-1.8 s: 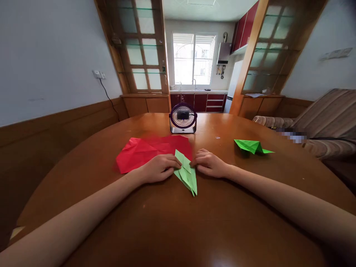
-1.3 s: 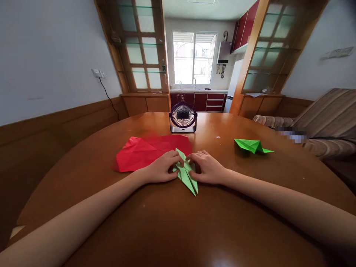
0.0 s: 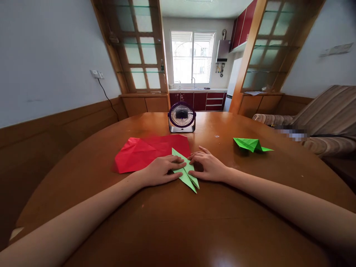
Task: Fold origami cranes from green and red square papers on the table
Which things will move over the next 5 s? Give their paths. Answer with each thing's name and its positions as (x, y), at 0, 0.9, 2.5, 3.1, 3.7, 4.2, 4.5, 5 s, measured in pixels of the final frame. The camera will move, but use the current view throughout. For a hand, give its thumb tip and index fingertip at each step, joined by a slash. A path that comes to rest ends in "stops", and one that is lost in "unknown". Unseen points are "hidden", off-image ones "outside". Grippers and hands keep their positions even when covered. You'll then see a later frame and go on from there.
pale green origami paper: (185, 170) (183, 172) (174, 151) (177, 159) (186, 152) (184, 153) (184, 154) (171, 150)
left hand: (181, 175)/(188, 167) (179, 174)/(180, 171) unknown
right hand: (190, 174)/(191, 167) (189, 176)/(188, 170) (192, 153)/(191, 152) (189, 162)/(184, 156) (204, 137)/(192, 141) (205, 141)/(192, 147) (200, 147)/(196, 143) (188, 145)/(194, 126)

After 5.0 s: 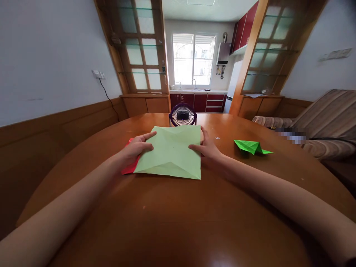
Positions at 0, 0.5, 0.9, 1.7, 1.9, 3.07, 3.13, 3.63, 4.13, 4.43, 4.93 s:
pale green origami paper: (172, 151) (155, 158) (156, 162) (150, 157) (148, 156) (143, 157) stops
bright green origami paper: (251, 147) (251, 147) (251, 147) (251, 147) (251, 147) (189, 139) (186, 142) (178, 151) (175, 157) (177, 158) (175, 164)
left hand: (154, 150)/(157, 133) (143, 156)/(150, 143) (165, 159)/(167, 150) (162, 152)/(158, 144) (160, 150)/(155, 143) (172, 146)/(168, 132) (175, 147)/(171, 132) (174, 146)/(174, 138) (166, 142)/(170, 141) (168, 152)/(172, 141) (163, 145)/(163, 145)
right hand: (189, 147)/(195, 127) (174, 153)/(168, 139) (169, 161)/(168, 150) (166, 161)/(174, 145) (166, 162)/(174, 146) (198, 137)/(193, 130) (193, 139)/(189, 130) (181, 155)/(181, 141) (188, 142)/(187, 144) (190, 145)/(188, 144) (188, 147)/(190, 152)

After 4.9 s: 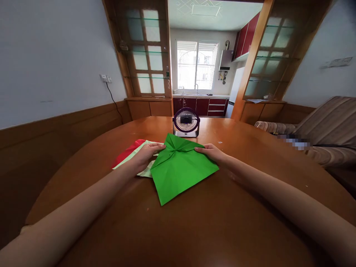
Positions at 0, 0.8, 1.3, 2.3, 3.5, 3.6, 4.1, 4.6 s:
bright green origami paper: (181, 166) (186, 179) (191, 176) (174, 173) (157, 167) (155, 167) (152, 165) (151, 157)
left hand: (168, 147)/(168, 148) (180, 152)/(180, 155) (185, 169)/(182, 161) (159, 141)/(153, 141) (157, 152)/(151, 145) (154, 150)/(147, 145) (146, 149)/(135, 144) (141, 148)/(133, 144)
right hand: (193, 150)/(194, 155) (189, 158)/(191, 157) (198, 143)/(201, 138) (193, 146)/(195, 151) (164, 157)/(170, 147) (163, 157)/(171, 147) (165, 158)/(176, 146) (162, 152)/(174, 142)

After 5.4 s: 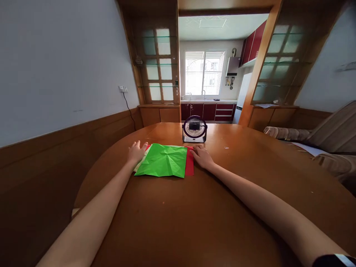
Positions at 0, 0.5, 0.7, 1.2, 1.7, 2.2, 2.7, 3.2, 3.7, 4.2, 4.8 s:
bright green origami paper: (164, 160) (164, 160) (164, 160) (167, 157) (166, 156) (187, 161) (193, 164) (196, 167) (198, 166) (203, 163) (198, 163)
left hand: (147, 143)/(141, 140) (191, 172)/(193, 171) (194, 179)/(198, 177) (184, 179)/(192, 167) (184, 168)/(187, 165) (192, 178)/(198, 177) (186, 183)/(195, 168) (184, 179)/(197, 173) (185, 176)/(195, 173) (190, 171)/(193, 175) (188, 167)/(179, 155)
right hand: (191, 151)/(192, 148) (205, 167)/(204, 169) (205, 170)/(203, 172) (206, 170)/(204, 171) (206, 170)/(203, 171) (210, 168)/(200, 158) (210, 175)/(201, 172) (217, 174)/(209, 169) (224, 184)/(210, 172) (228, 170)/(222, 172) (214, 156)/(214, 160)

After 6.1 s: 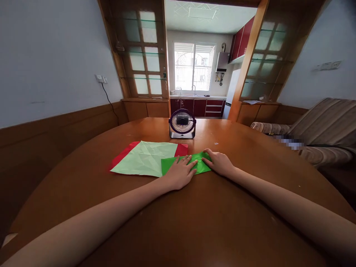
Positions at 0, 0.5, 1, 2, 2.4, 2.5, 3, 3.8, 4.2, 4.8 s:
bright green origami paper: (187, 164) (185, 164) (184, 166) (184, 166) (185, 165) (185, 165) (183, 166) (181, 159) (188, 162) (186, 162)
left hand: (197, 170)/(198, 162) (195, 170)/(189, 157) (183, 175)/(178, 157) (173, 179)/(167, 156) (172, 179)/(168, 157) (172, 180)/(169, 157) (172, 180)/(169, 158) (166, 158)/(167, 151) (173, 165)/(182, 163) (172, 156)/(177, 153)
right hand: (204, 158)/(204, 153) (198, 164)/(191, 157) (195, 168)/(192, 155) (193, 173)/(193, 159) (174, 173)/(176, 159) (176, 173)/(178, 159) (195, 164)/(194, 153) (198, 163)/(197, 144) (199, 165)/(191, 151) (201, 168)/(196, 169)

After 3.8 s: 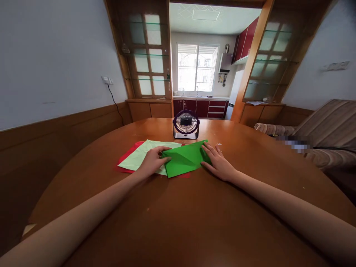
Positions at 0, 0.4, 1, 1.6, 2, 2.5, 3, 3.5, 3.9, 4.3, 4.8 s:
bright green origami paper: (185, 159) (193, 161) (191, 161) (190, 166) (191, 163) stops
left hand: (171, 157)/(172, 150) (179, 163)/(187, 162) (178, 155)/(182, 153) (164, 158)/(166, 155) (179, 171)/(185, 166) (187, 186)/(192, 169) (187, 174)/(190, 173) (189, 177)/(192, 169) (194, 175)/(196, 167) (197, 179)/(196, 165) (184, 186)/(192, 167)
right hand: (202, 163)/(201, 145) (203, 164)/(196, 151) (205, 167)/(200, 168) (211, 180)/(203, 177) (209, 183)/(200, 180) (217, 177)/(208, 176) (209, 172)/(209, 177) (205, 169)/(212, 173) (206, 169)/(211, 172) (206, 179)/(199, 179) (210, 183)/(204, 184)

